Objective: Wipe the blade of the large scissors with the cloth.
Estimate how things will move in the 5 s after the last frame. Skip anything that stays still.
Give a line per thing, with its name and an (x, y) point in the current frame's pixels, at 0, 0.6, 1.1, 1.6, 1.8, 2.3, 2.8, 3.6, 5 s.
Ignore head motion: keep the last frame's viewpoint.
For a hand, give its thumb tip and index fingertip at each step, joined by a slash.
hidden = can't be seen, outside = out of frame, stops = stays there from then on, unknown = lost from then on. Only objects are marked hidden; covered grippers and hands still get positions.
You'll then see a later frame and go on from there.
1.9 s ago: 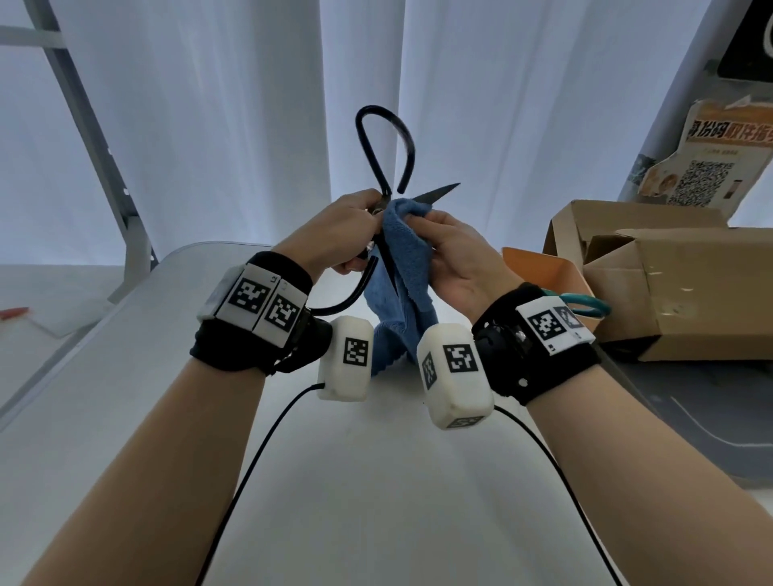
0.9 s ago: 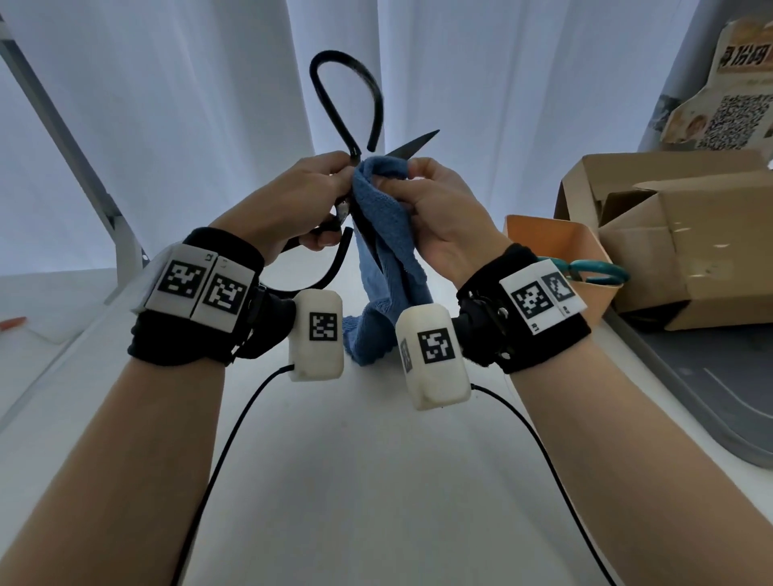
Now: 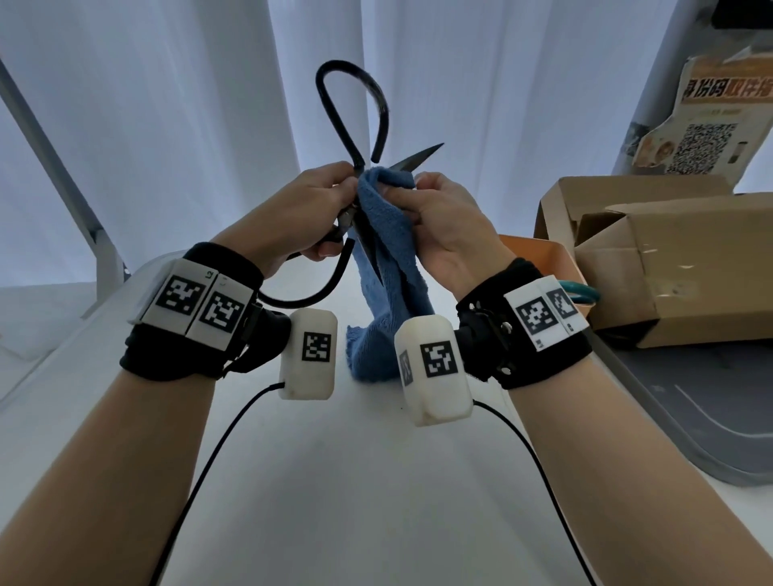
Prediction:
large black scissors: (356, 205) (357, 211) (355, 214) (356, 208) (355, 204) (359, 200) (332, 180) (328, 157) (335, 195)
blue cloth: (390, 272) (387, 282) (390, 285) (393, 287) (393, 286) (402, 275) (411, 276) (390, 259) (377, 253)
left hand: (360, 179)/(374, 202) (362, 181)/(373, 208) (366, 185)/(377, 210) (352, 183)/(362, 205) (351, 180)/(359, 204) (358, 179)/(364, 205) (333, 157)/(340, 183) (328, 152)/(332, 161) (334, 229)/(332, 183)
right hand: (375, 190)/(407, 181) (371, 196)/(402, 186) (375, 195)/(393, 183) (386, 193)/(393, 178) (385, 191)/(395, 177) (397, 168)/(425, 158) (430, 150)/(447, 155) (427, 138)/(416, 164) (413, 114)/(387, 139)

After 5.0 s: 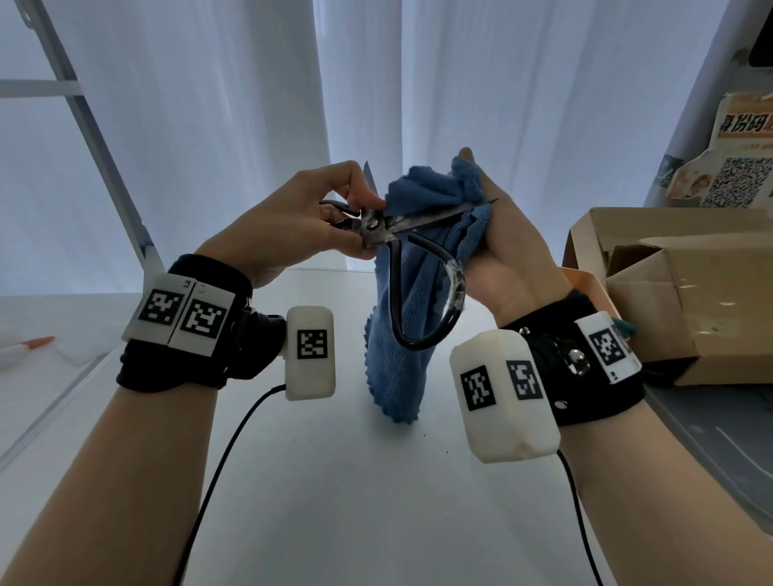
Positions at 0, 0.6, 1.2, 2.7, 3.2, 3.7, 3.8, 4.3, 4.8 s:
large black scissors: (376, 225) (388, 227) (382, 205) (394, 232) (371, 216) (377, 228) (374, 221) (376, 227) (367, 236)
blue cloth: (413, 280) (409, 277) (411, 281) (422, 296) (433, 293) (425, 294) (417, 307) (420, 310) (451, 302)
left hand: (372, 256)/(374, 214) (388, 260)/(379, 216) (381, 212)/(382, 223) (392, 187)/(380, 189) (378, 227)/(372, 223) (383, 241)/(380, 235) (381, 236)/(381, 233) (381, 242)/(382, 236) (369, 247)/(364, 246)
right hand: (453, 154)/(427, 176) (439, 175)/(412, 180) (429, 182)/(424, 203) (434, 203)/(427, 214) (450, 195)/(459, 208) (414, 205)/(409, 187) (388, 224)/(384, 211) (411, 230)/(412, 229) (467, 203)/(477, 192)

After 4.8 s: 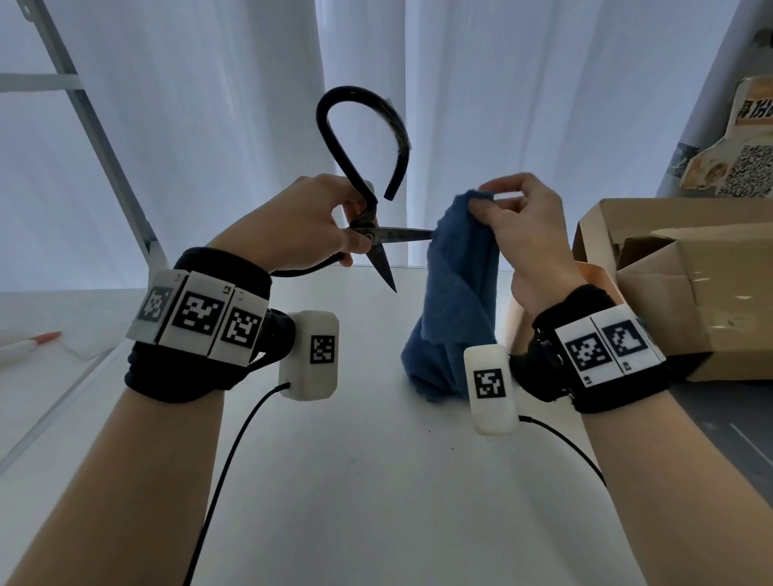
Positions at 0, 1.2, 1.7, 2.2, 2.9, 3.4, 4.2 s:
large black scissors: (370, 230) (359, 209) (372, 211) (369, 212) (371, 204) (361, 193) (351, 188)
blue cloth: (457, 296) (444, 292) (416, 306) (422, 292) (423, 310) (427, 313) (433, 314)
left hand: (372, 241)/(367, 239) (365, 219)/(360, 218) (377, 218)/(371, 221) (369, 216)/(363, 220) (374, 210)/(370, 212) (362, 192)/(361, 196) (351, 187)/(353, 191)
right hand: (472, 195)/(483, 183) (458, 213)/(458, 212) (408, 223)/(398, 204) (444, 201)/(448, 195) (396, 228)/(407, 211) (395, 233)/(414, 211) (401, 242)/(417, 216)

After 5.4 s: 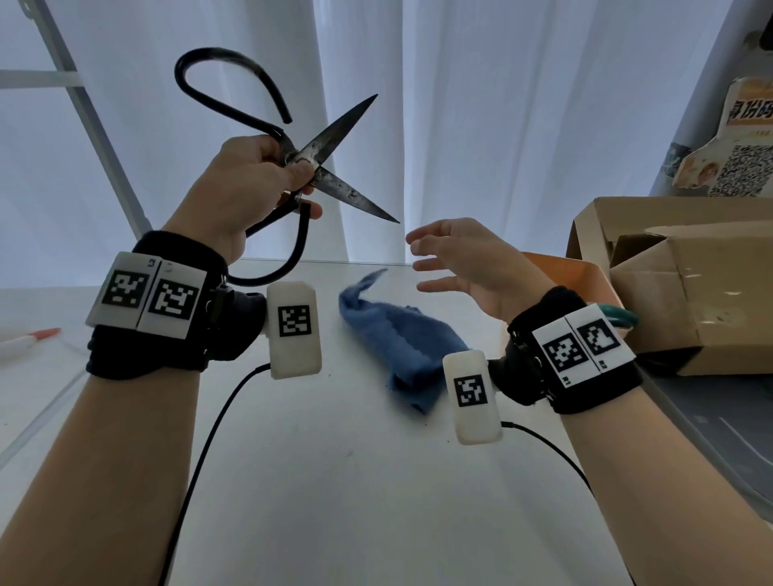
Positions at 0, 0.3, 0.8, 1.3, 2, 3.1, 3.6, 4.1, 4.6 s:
large black scissors: (307, 168) (306, 169) (331, 187) (361, 267) (379, 381) (349, 355) (334, 345) (385, 373) (391, 379)
blue cloth: (405, 340) (405, 340) (410, 347) (428, 331) (445, 454) (460, 450) (468, 441) (444, 450) (436, 448)
left hand: (306, 161)/(311, 168) (309, 164)/(310, 168) (331, 186)/(332, 192) (364, 268)/(365, 278) (380, 385)/(383, 395) (350, 356)/(358, 358) (336, 347)/(345, 347) (387, 376)/(383, 392) (395, 375)/(393, 397)
right hand: (412, 244)/(405, 244) (386, 305)/(391, 311) (407, 328)/(413, 334) (458, 260)/(441, 270) (446, 438)/(445, 449) (468, 389)/(444, 412) (488, 393)/(469, 380) (409, 399)/(408, 388) (419, 408)/(421, 383)

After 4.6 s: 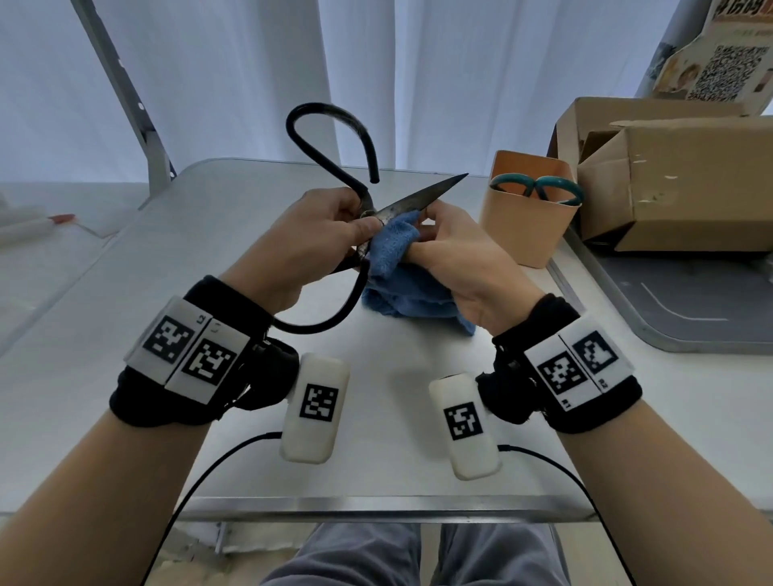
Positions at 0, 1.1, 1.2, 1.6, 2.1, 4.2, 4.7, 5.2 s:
large black scissors: (371, 222) (314, 190) (335, 194) (370, 193) (345, 177) (386, 178) (387, 170) (404, 185)
blue cloth: (405, 275) (439, 269) (432, 253) (409, 256) (440, 247) (430, 242) (422, 239) (425, 238)
left hand: (375, 222)/(372, 234) (313, 183)/(323, 194) (332, 188)/(339, 201) (378, 191)/(373, 199) (345, 173)/(341, 175) (380, 184)/(362, 195) (381, 170)/(365, 182) (394, 184)/(375, 194)
right hand: (394, 252)/(396, 230) (465, 221)/(459, 204) (453, 198)/(447, 186) (400, 206)/(415, 190) (494, 179)/(496, 176) (457, 174)/(447, 175) (434, 180)/(417, 187) (437, 173)/(436, 184)

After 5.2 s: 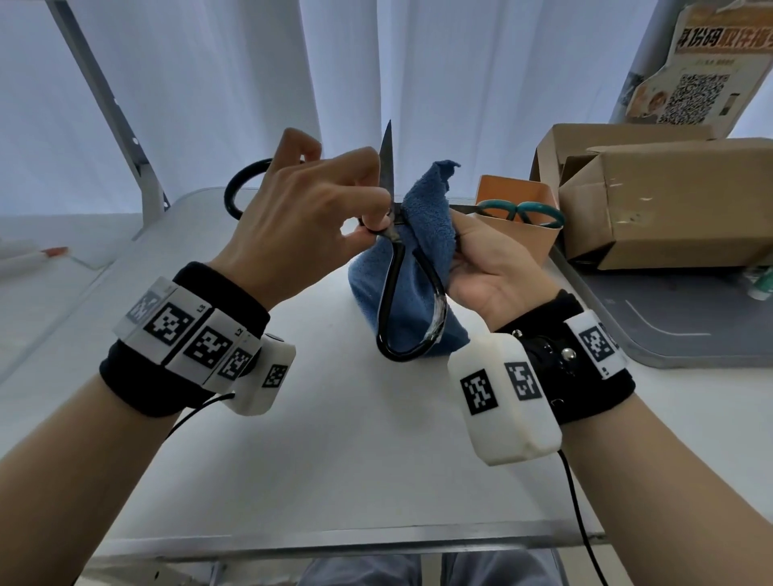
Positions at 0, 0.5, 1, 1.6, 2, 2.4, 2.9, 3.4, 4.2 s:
large black scissors: (389, 217) (365, 200) (356, 196) (362, 179) (379, 196) (375, 198) (340, 198) (356, 196) (340, 193)
blue cloth: (412, 266) (434, 263) (436, 259) (431, 250) (409, 263) (408, 264) (452, 252) (406, 270) (397, 276)
left hand: (380, 216)/(361, 227) (360, 202)/(338, 213) (357, 203)/(329, 209) (366, 189)/(343, 178) (378, 206)/(351, 198) (378, 210)/(345, 200) (346, 203)/(323, 200) (361, 195)/(338, 193) (337, 188)/(321, 187)
right hand: (421, 203)/(419, 215) (451, 193)/(459, 202) (453, 187)/(447, 186) (445, 181)/(437, 186) (410, 190)/(397, 190) (416, 194)/(400, 200) (491, 177)/(499, 182) (389, 224)/(391, 217) (407, 254)/(411, 228)

